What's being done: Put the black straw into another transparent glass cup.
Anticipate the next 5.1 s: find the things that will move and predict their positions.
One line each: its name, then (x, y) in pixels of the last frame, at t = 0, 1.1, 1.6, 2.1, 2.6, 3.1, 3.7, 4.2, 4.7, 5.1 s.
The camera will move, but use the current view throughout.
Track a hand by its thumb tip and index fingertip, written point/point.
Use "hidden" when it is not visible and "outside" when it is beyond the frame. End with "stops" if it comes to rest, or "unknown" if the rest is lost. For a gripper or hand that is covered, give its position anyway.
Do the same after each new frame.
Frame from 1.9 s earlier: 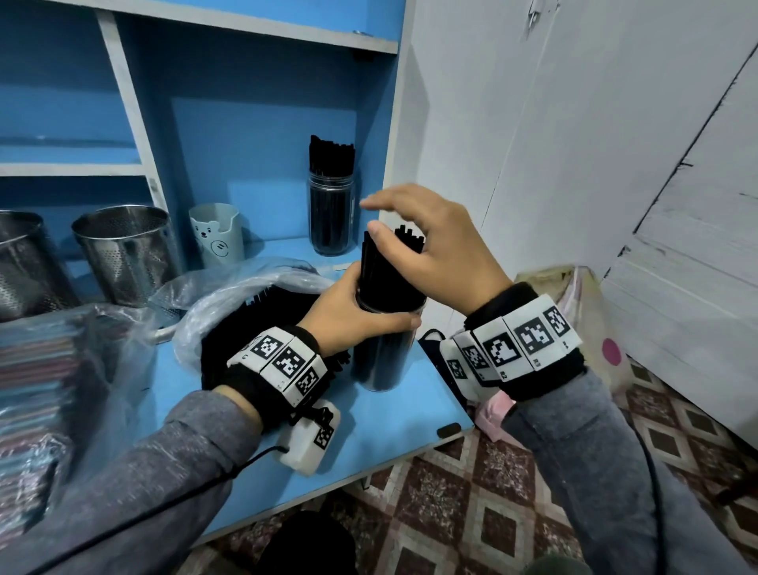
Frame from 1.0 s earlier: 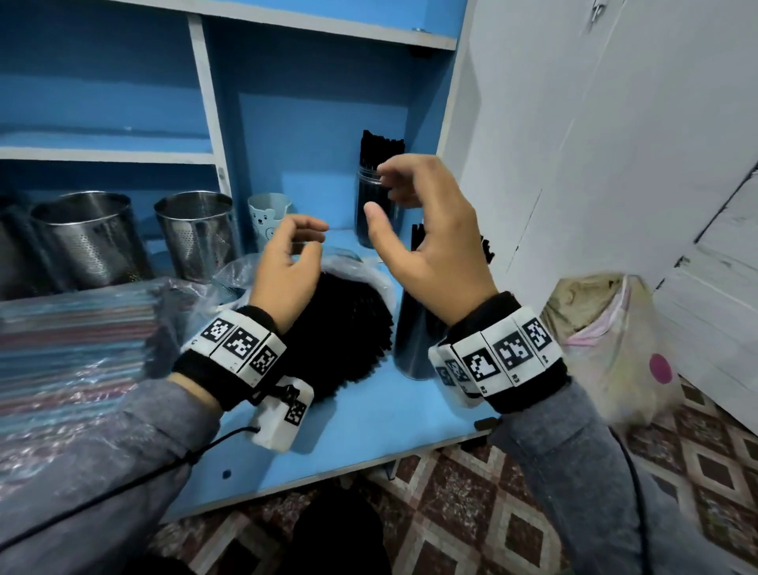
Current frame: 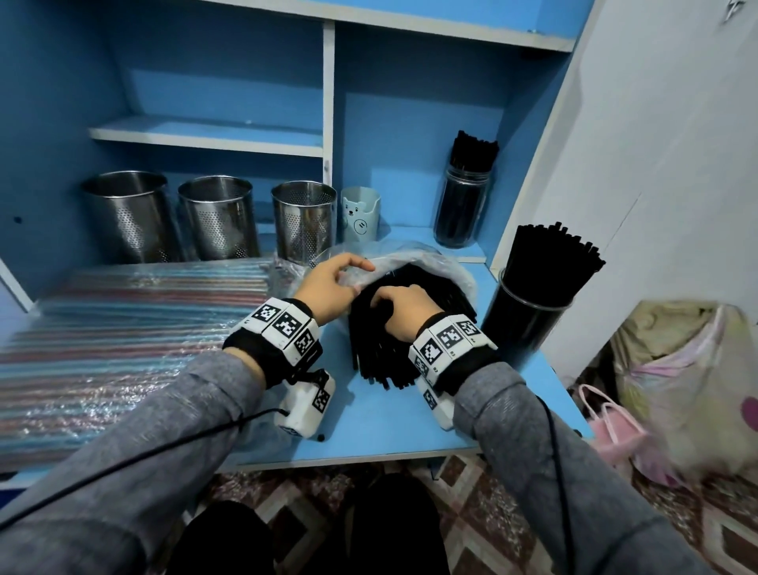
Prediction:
transparent glass cup of black straws: (521, 320) (521, 320) (521, 320) (521, 320) (521, 320) (521, 320) (537, 334) (533, 335) (527, 338) (527, 342)
bunch of black straws: (385, 338) (473, 336) (518, 295) (490, 331) (498, 317) (553, 284) (652, 202) (566, 240) (558, 256) (542, 269)
left hand: (356, 287)/(372, 271) (467, 358)/(476, 321) (543, 336)/(523, 349) (516, 365)/(505, 361) (514, 345)/(494, 367) (562, 338)/(589, 298) (563, 324)/(539, 265) (563, 324)/(548, 265) stops
right hand: (391, 321)/(370, 306) (490, 364)/(445, 351) (543, 219)/(524, 198) (463, 287)/(461, 258) (496, 273)/(502, 263) (507, 290)/(517, 293) (611, 193)/(618, 215) (526, 234)/(551, 229) (558, 221)/(570, 188) (533, 248)/(537, 225)

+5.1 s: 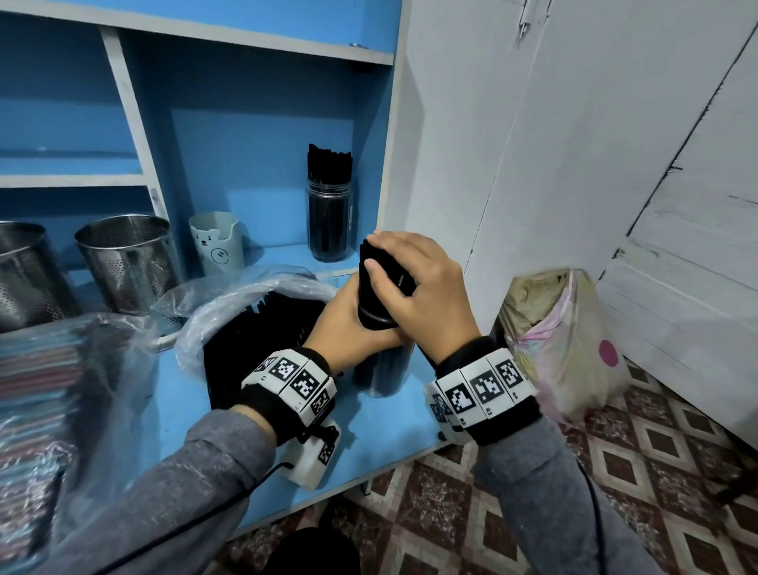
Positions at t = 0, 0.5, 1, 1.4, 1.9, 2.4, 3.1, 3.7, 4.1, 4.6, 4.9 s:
transparent glass cup of black straws: (385, 358) (379, 358) (380, 362) (379, 365) (376, 370) (378, 385) stops
bunch of black straws: hidden hidden hidden hidden hidden hidden (249, 386) (277, 360) (309, 358) (340, 358) (334, 374)
left hand: (415, 330)/(396, 276) (411, 336)/(380, 275) (397, 337)/(375, 279) (400, 336)/(378, 282) (401, 335)/(381, 281) (202, 297)/(220, 275) (201, 334)/(225, 307) (212, 333)/(219, 297) (323, 381)/(322, 340) (381, 372)/(363, 395) (373, 399)/(360, 403)
right hand: (373, 262)/(373, 238) (386, 273)/(394, 222) (418, 260)/(432, 219) (403, 289)/(413, 291) (385, 300)/(377, 250) (239, 304)/(241, 297) (258, 369)/(239, 362) (284, 354)/(262, 353) (327, 378)/(285, 382) (315, 289)/(309, 292) (308, 328)/(298, 318)

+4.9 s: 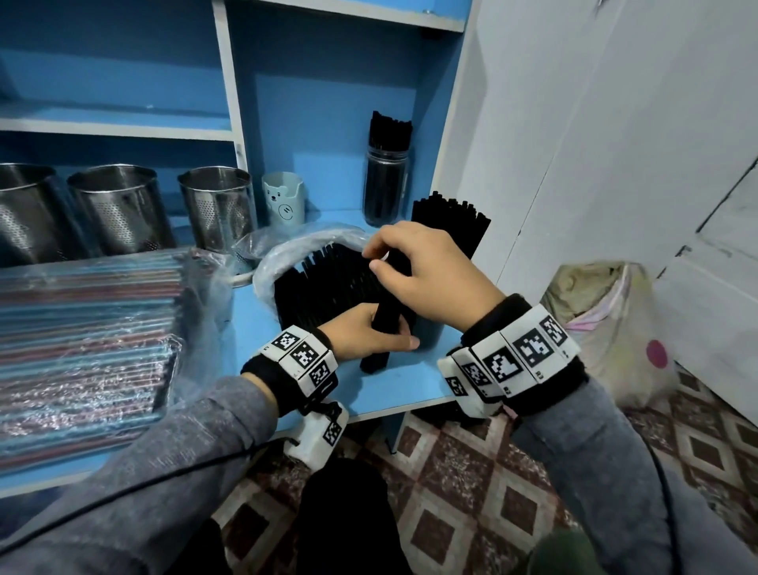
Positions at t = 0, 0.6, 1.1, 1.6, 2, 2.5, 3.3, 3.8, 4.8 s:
transparent glass cup of black straws: (426, 330) (426, 330) (425, 307) stops
bunch of black straws: (387, 311) (440, 243) (520, 177) (477, 191) (523, 163) (515, 172) (506, 174) (476, 210) (470, 223)
left hand: (418, 340)/(405, 344) (440, 299)/(445, 262) (450, 290)/(426, 229) (456, 290)/(435, 238) (449, 291)/(439, 234) (449, 265)/(447, 235) (455, 259)/(446, 232) (456, 294)/(446, 242) (454, 293)/(437, 237)
right hand: (372, 263)/(363, 254) (395, 249)/(409, 260) (478, 170)/(492, 194) (443, 189)/(458, 207) (479, 163)/(489, 186) (473, 175)/(486, 197) (469, 175)/(480, 194) (444, 207)/(463, 223) (483, 194)/(483, 174)

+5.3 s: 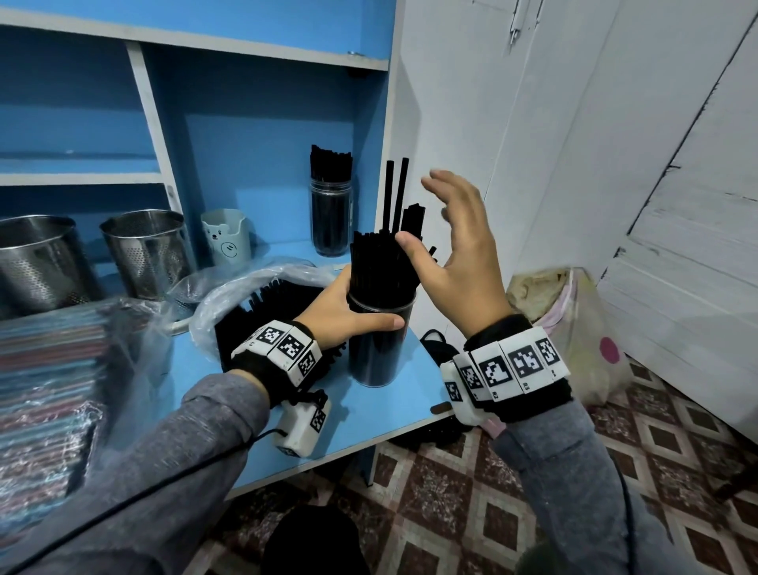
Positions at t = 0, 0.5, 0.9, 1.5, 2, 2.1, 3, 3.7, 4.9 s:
right hand: (406, 230)/(422, 187) (410, 232)/(406, 210) (411, 233)/(404, 211) (418, 254)/(417, 249) (408, 283)/(409, 285) (408, 287)/(409, 288) (410, 242)/(410, 242) (404, 279)/(405, 279) (399, 291)/(400, 290)

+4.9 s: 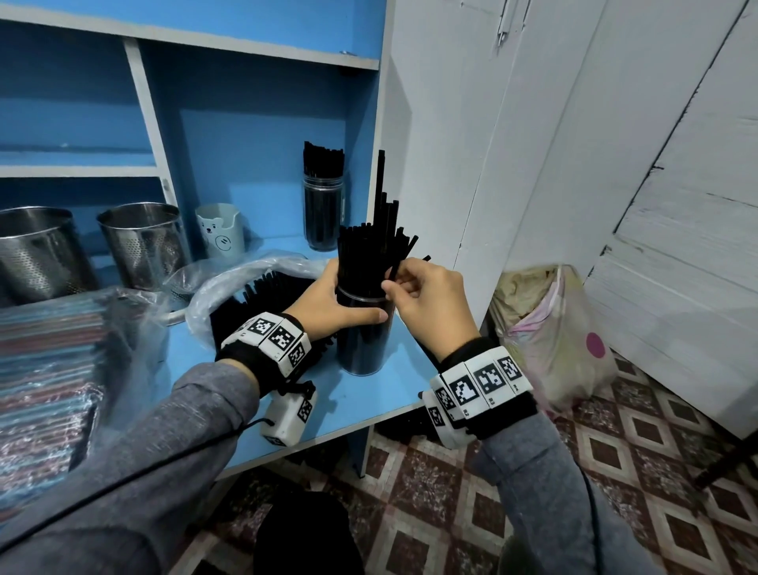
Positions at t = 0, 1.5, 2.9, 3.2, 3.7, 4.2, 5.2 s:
right hand: (388, 280)/(388, 279) (392, 220)/(392, 217) (382, 259)/(391, 254) (378, 275)/(384, 268) (379, 266)/(392, 263) (377, 249)/(384, 253) (386, 218)/(383, 200)

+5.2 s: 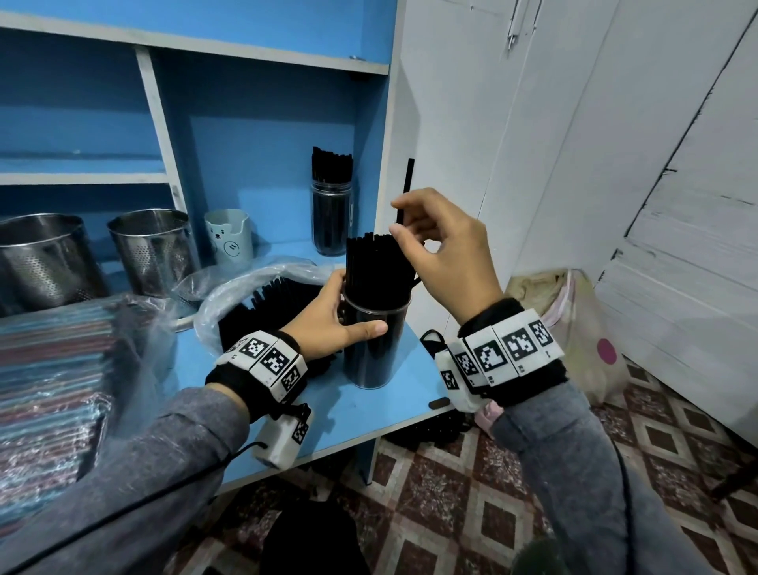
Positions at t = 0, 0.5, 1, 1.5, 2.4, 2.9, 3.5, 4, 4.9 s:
single black straw: (404, 202) (404, 202) (404, 202) (404, 202) (404, 202) (404, 202) (403, 208) (461, 184) (402, 236)
left hand: (383, 324)/(365, 270) (381, 324)/(364, 269) (381, 325)/(364, 270) (382, 325)/(363, 271) (382, 325)/(363, 272) (382, 325)/(361, 275) (387, 324)/(361, 273) (395, 314)/(368, 265) (384, 299)/(364, 270)
right hand: (398, 226)/(395, 207) (435, 222)/(439, 225) (407, 267)/(409, 261) (403, 260)/(404, 260) (403, 264)/(405, 264) (399, 264)/(404, 264) (407, 221)/(410, 222) (472, 154)/(471, 169) (462, 228)/(466, 220)

